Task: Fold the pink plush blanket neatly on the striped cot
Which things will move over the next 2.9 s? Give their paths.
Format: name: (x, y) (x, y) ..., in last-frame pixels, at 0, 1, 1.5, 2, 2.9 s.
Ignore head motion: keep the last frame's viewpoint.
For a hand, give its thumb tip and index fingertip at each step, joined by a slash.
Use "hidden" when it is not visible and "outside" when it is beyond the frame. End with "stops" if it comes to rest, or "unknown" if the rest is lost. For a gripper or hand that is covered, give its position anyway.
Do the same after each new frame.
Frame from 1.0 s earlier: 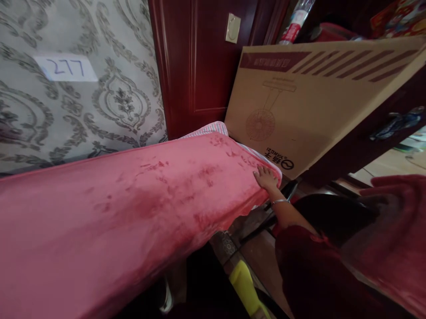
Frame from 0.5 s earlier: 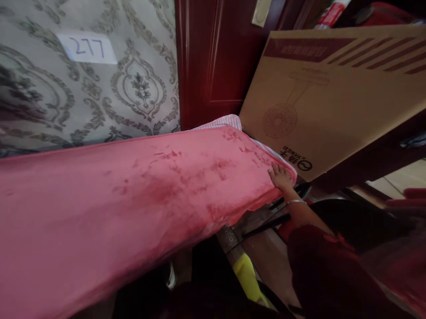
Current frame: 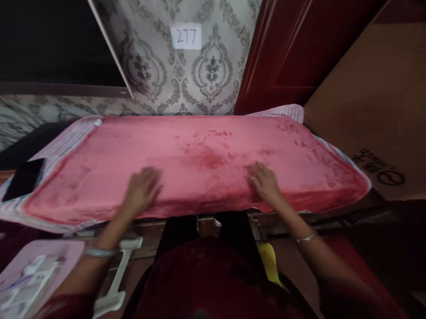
left hand: (156, 184)/(158, 172) (65, 214)/(68, 191) unknown

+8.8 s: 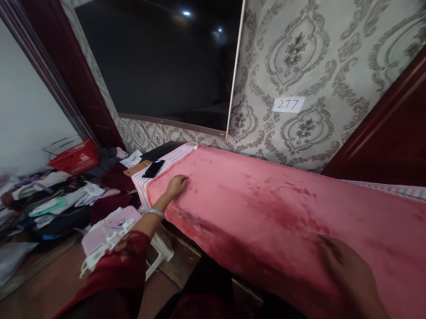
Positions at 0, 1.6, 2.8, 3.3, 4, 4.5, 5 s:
left hand: (185, 180)/(188, 179) (178, 167)/(180, 166) (175, 159)/(176, 158) (174, 155)/(175, 156) (175, 155)/(175, 155) (174, 152)/(174, 153) (171, 147)/(171, 147)
right hand: (322, 244)/(315, 241) (272, 208)/(274, 207) (276, 205)/(276, 209) (278, 203)/(278, 206) (276, 205)/(275, 208) (280, 202)/(274, 204) (286, 199)/(281, 202)

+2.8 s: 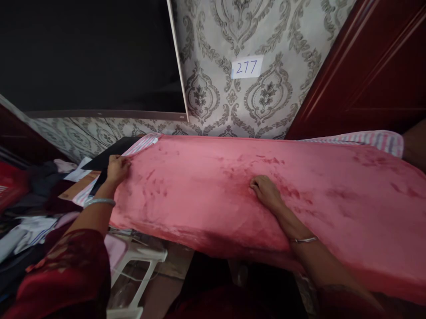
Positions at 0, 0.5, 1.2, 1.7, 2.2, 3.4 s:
pink plush blanket: (246, 191) (241, 190) (243, 191) (242, 192) (247, 193) (273, 227)
left hand: (129, 163)/(130, 162) (124, 160)/(125, 160) (126, 160)/(126, 160) (122, 157)/(122, 157) (111, 152)/(111, 152) (48, 115)/(52, 108)
right hand: (251, 185)/(252, 188) (253, 183)/(253, 185) (251, 185)/(250, 188) (254, 181)/(250, 184) (259, 178)/(255, 182) (297, 179)/(304, 182)

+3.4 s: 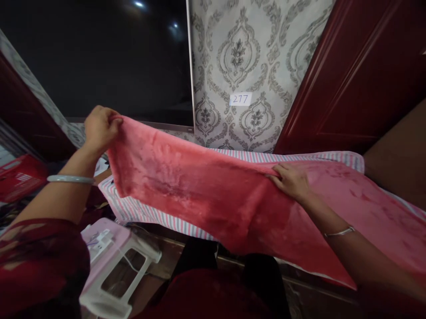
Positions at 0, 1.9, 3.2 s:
pink plush blanket: (246, 199) (269, 173) (242, 187)
left hand: (118, 120)/(119, 117) (139, 105)/(136, 102) (170, 158)/(169, 161)
right hand: (268, 174)/(274, 176) (321, 127)/(326, 129) unknown

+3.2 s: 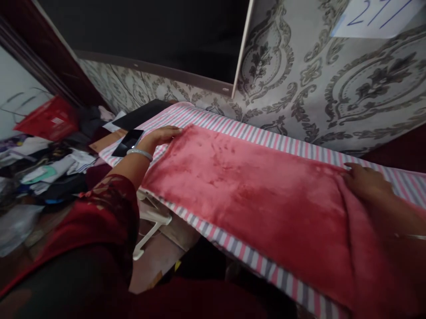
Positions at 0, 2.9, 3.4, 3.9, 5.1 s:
pink plush blanket: (286, 204) (325, 223) (326, 222) (322, 216) (325, 238)
left hand: (185, 132)/(184, 134) (163, 165)/(162, 165) (161, 166)/(163, 165) (161, 168)/(161, 166) (148, 161)/(148, 155)

